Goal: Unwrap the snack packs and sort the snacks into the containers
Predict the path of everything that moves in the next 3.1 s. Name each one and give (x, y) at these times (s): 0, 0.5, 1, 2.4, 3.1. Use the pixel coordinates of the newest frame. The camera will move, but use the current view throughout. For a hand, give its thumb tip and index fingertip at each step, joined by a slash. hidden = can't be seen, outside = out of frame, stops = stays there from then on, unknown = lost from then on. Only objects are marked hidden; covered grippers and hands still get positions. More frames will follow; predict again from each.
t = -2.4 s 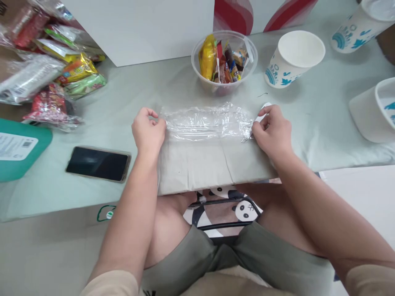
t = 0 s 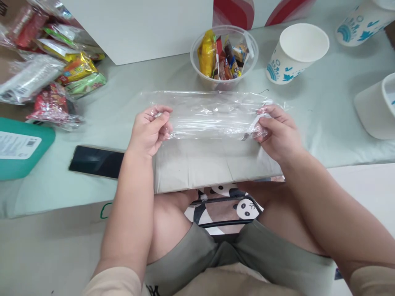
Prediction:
clear plastic wrapper: (214, 116) (217, 125) (212, 121) (215, 136) (215, 145)
left hand: (173, 111)/(169, 112) (159, 103)/(170, 123) (180, 121)/(163, 101) (196, 120)/(192, 123) (221, 132)/(233, 142)
right hand: (254, 122)/(258, 115) (288, 101)/(270, 120) (247, 128)/(253, 123) (244, 163)/(223, 160) (227, 167)/(224, 175)

